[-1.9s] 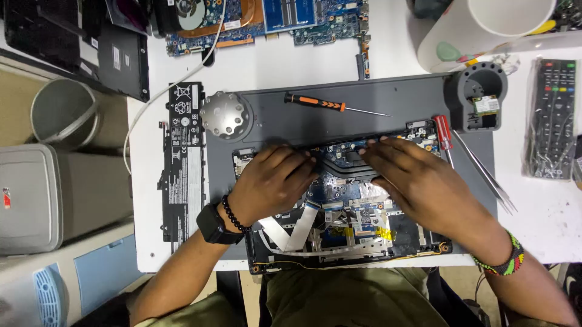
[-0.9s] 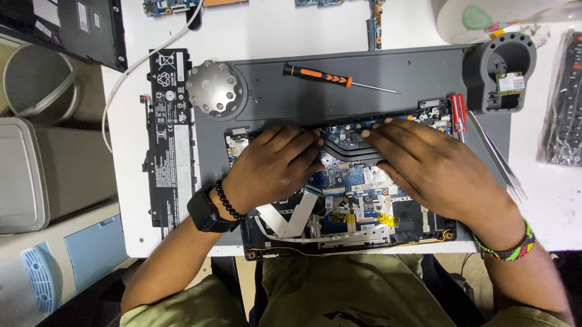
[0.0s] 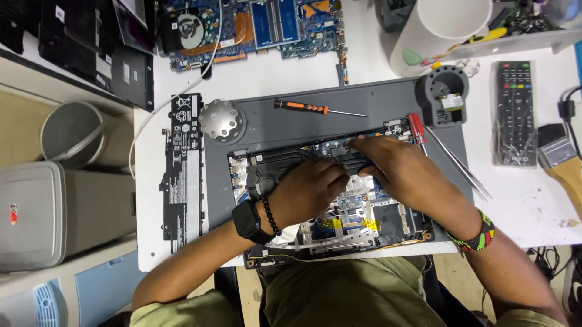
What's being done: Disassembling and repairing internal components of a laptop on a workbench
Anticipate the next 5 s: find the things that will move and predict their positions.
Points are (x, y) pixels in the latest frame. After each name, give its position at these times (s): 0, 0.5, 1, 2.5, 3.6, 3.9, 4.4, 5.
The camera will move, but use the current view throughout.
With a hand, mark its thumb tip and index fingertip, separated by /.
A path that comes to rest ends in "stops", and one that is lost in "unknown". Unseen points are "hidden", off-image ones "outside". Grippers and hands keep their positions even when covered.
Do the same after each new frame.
left hand: (337, 183)/(346, 177) (339, 177)/(347, 178) (348, 175)/(346, 177) (350, 176)/(350, 176) (350, 177)/(351, 176) (349, 178)/(350, 176) (350, 175)/(349, 177) (354, 178)/(349, 177)

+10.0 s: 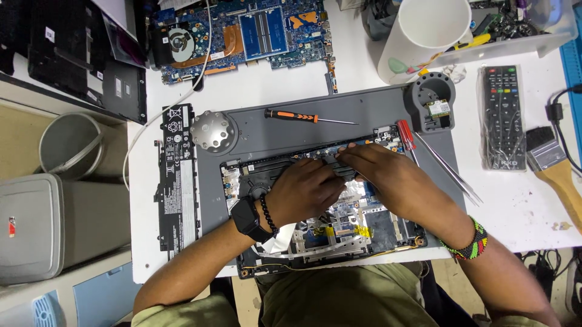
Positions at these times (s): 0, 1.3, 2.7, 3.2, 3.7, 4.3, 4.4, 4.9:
left hand: (341, 185)/(338, 182) (331, 181)/(342, 178) (329, 185)/(341, 181) (329, 184)/(339, 180) (330, 185)/(339, 179) (327, 188)/(341, 181) (325, 186)/(340, 180) (317, 185)/(341, 181)
right hand: (357, 178)/(341, 161) (357, 179)/(346, 152) (355, 179)/(345, 159) (353, 177)/(346, 158) (354, 178)/(348, 160) (471, 201)/(476, 181) (474, 216)/(478, 182) (435, 201)/(443, 183)

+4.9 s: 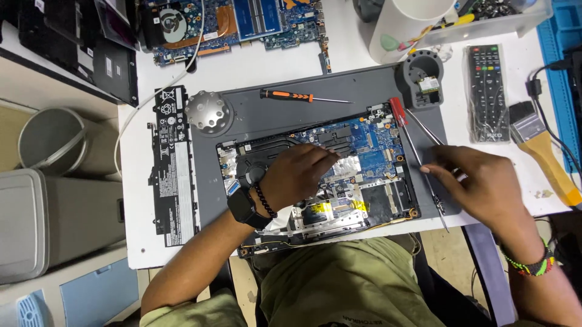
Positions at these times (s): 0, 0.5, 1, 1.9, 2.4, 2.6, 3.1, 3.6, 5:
long red-handled screwdriver: (418, 162) (420, 151) (505, 206) (518, 178) (530, 179) (529, 186) (533, 183) (536, 178) (463, 231)
left hand: (313, 163)/(337, 157) (324, 164)/(337, 157) (320, 156)/(340, 146) (234, 104)/(233, 98) (235, 111)/(240, 110) (225, 112)/(246, 101) (226, 104)/(233, 102) (240, 110)/(242, 101) (320, 202)/(321, 192)
right hand: (426, 173)/(433, 156) (430, 157)/(424, 152) (532, 175)/(536, 190) (511, 176)/(527, 165) (528, 179)/(544, 165) (533, 177)/(545, 166) (532, 176)/(548, 164) (538, 175)/(546, 164) (462, 244)/(462, 231)

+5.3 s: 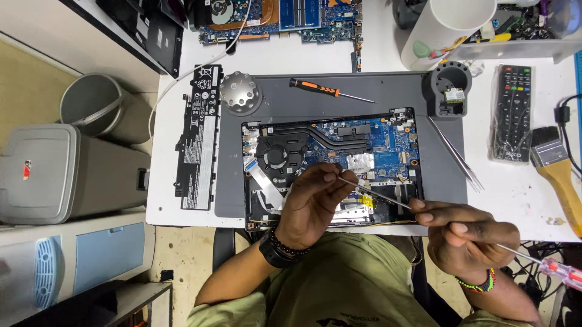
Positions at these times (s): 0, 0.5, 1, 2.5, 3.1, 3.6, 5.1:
long red-handled screwdriver: (459, 229) (449, 234) (455, 223) (462, 208) (469, 197) (482, 154) (387, 111)
left hand: (331, 181)/(335, 173) (330, 177)/(336, 155) (336, 176)/(338, 171) (342, 184)/(337, 174) (344, 184)/(344, 181) (320, 177)/(318, 151) (330, 160)/(334, 135)
right hand: (450, 242)/(450, 227) (435, 244)/(431, 230) (439, 224)/(435, 215) (463, 215)/(479, 212) (459, 207)/(469, 194) (489, 165)/(491, 135) (354, 136)/(373, 123)

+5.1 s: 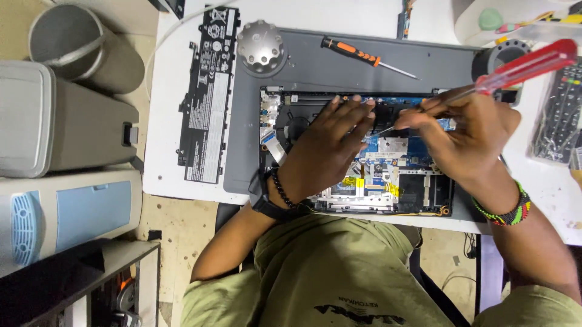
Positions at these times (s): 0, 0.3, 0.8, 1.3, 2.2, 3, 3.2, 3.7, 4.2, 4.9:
long red-handled screwdriver: (455, 97) (444, 108) (428, 107) (463, 114) (451, 118) (448, 107) (448, 98) (452, 108) (445, 114) (525, 97)
left hand: (363, 144)/(375, 116) (392, 147)/(395, 127) (492, 147)/(493, 60) (471, 110)/(489, 69) (471, 131)/(447, 134) (469, 111)/(468, 106) (434, 118)/(431, 132) (464, 94)/(456, 115) (431, 113)/(452, 104) (295, 95)/(299, 81)
right hand: (406, 122)/(432, 108) (385, 132)/(424, 128) (403, 111)/(407, 135) (527, 164)/(566, 112) (460, 75)/(538, 119) (445, 51)/(523, 86) (426, 68)/(505, 89) (491, 70)/(500, 57) (445, 113)/(479, 73) (577, 59)/outside

